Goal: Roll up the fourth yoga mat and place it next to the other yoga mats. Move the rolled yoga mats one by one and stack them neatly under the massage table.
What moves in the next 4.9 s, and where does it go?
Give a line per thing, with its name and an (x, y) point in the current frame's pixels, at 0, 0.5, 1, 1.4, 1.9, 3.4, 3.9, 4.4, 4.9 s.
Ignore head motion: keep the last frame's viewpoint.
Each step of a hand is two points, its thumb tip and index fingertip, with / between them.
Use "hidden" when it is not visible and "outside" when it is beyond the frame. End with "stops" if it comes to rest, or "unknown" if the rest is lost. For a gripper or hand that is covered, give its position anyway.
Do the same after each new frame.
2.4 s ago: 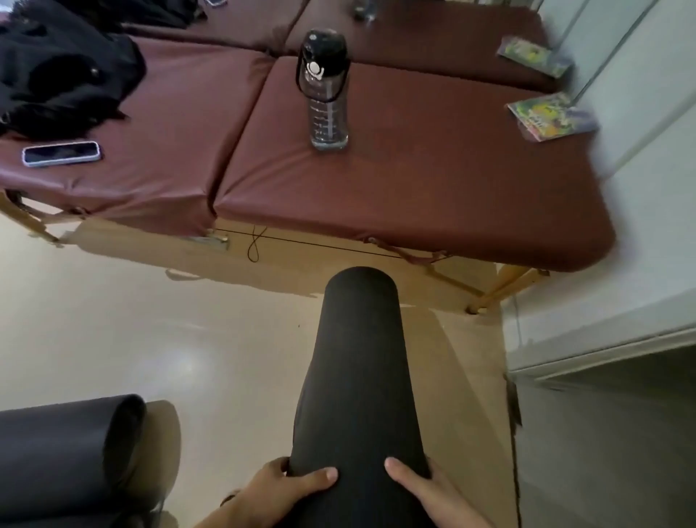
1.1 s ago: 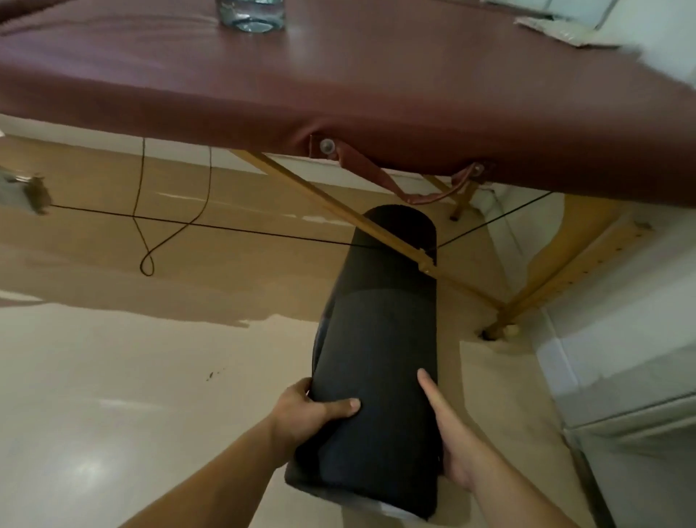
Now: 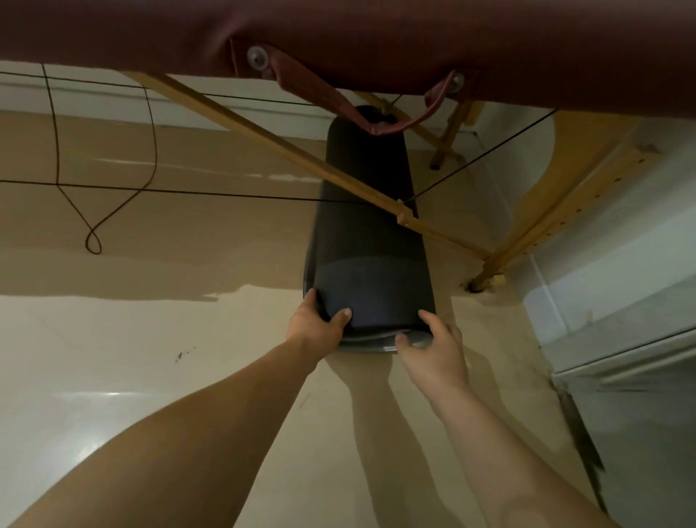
rolled black yoga mat: outside outside outside outside outside outside outside (60, 495) (99, 502)
left hand: (351, 306)/(317, 288) (280, 333)/(257, 316) unknown
right hand: (400, 330)/(417, 304) (347, 363)/(353, 347) unknown

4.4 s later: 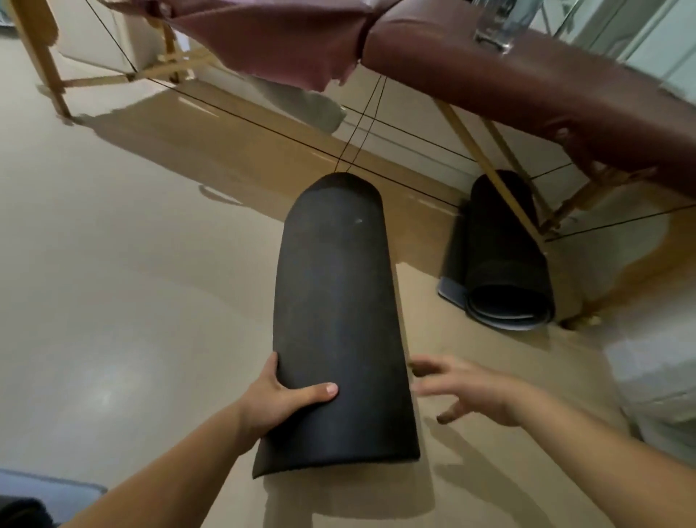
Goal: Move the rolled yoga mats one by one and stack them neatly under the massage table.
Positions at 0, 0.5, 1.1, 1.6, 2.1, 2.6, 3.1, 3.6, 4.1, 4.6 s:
rolled black yoga mat: (337, 324) (371, 330) (386, 295) (383, 302) (409, 257) (420, 245) (421, 232) (423, 240) stops
rolled black yoga mat: (27, 512) (27, 512) (27, 512) (27, 512) (27, 512) (27, 512) (27, 512) (27, 512) (27, 512) outside
left hand: (337, 391)/(299, 352) (382, 387)/(335, 336) (401, 352)/(349, 303) (415, 399)/(377, 310) (409, 314)/(402, 269) (413, 290)/(401, 256) (402, 296)/(380, 272) (203, 343)/(176, 313) outside outside
right hand: (402, 393)/(403, 349) (407, 353)/(437, 334) (397, 301)/(415, 269) (408, 301)/(423, 282) (422, 309)/(423, 264) (432, 293)/(432, 254) (419, 265)/(427, 236) (223, 306)/(226, 290) outside outside

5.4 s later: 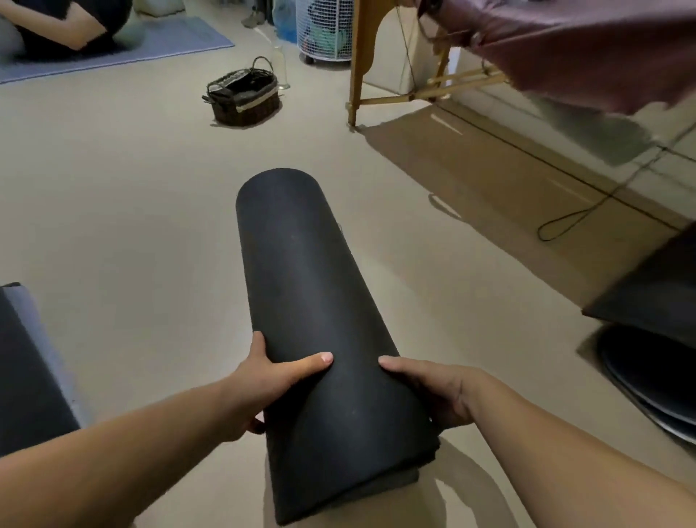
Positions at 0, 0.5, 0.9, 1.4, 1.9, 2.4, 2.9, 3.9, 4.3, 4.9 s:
rolled black yoga mat: (321, 332) (493, 318) (491, 307) (503, 292) (531, 273) (569, 256) (601, 242) stops
rolled black yoga mat: (30, 376) (30, 376) (30, 376) (30, 376) (30, 376) (30, 376) (30, 376) (30, 376) (30, 376) outside
left hand: (337, 353)/(281, 328) (519, 317)/(461, 289) (519, 341)/(460, 297) (521, 301)/(486, 250) (493, 267)/(460, 249) (532, 263)/(479, 234) (564, 244)/(526, 240) (426, 325)/(400, 300) (270, 350)/(249, 326) outside
right hand: (371, 371)/(377, 389) (545, 350)/(501, 385) (545, 315)/(538, 339) (560, 288)/(548, 318) (561, 265)/(600, 294) (526, 278)/(551, 263) (586, 265)/(594, 248) (433, 310)/(427, 310) (298, 343)/(303, 345) outside/(26, 427)

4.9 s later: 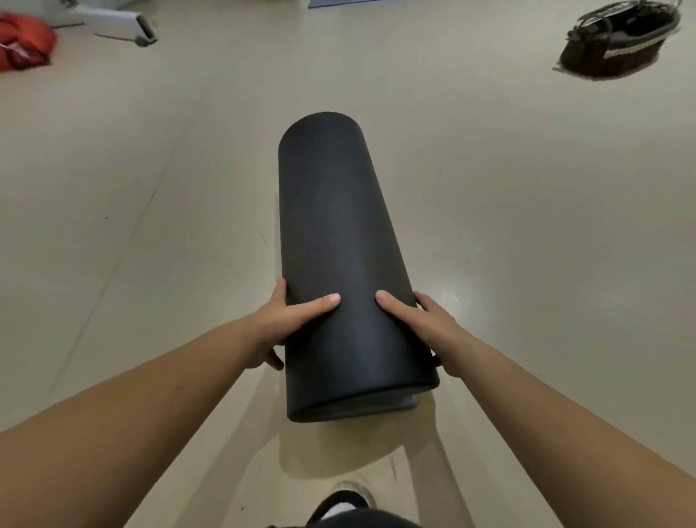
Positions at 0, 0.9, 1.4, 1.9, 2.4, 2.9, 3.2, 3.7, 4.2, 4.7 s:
rolled black yoga mat: (346, 267) outside outside outside outside outside outside outside outside outside
left hand: (345, 299)/(297, 279) outside outside outside outside outside outside outside outside outside
right hand: (377, 294)/(396, 296) outside outside outside outside outside outside outside outside outside

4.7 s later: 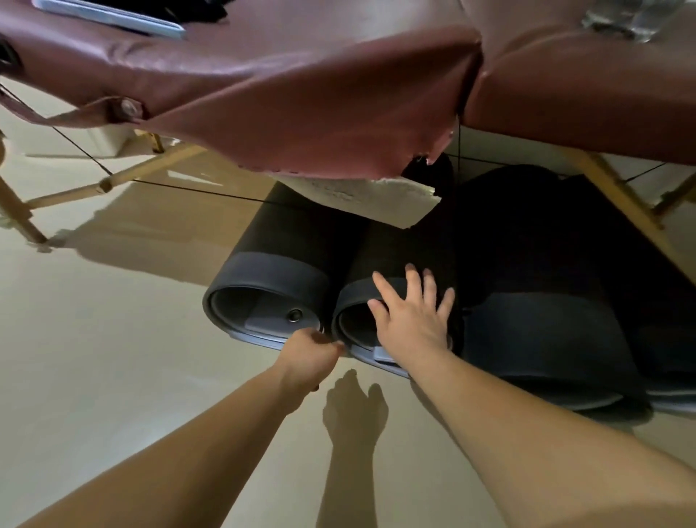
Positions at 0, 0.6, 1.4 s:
rolled black yoga mat: (538, 288) (538, 288) (556, 299)
rolled black yoga mat: (400, 272) (405, 259) (405, 259)
left hand: (342, 338)/(334, 337) (509, 418)/(498, 391) (512, 429)/(497, 379)
right hand: (374, 297)/(379, 268) (577, 437)/(576, 419) (560, 412)/(590, 368)

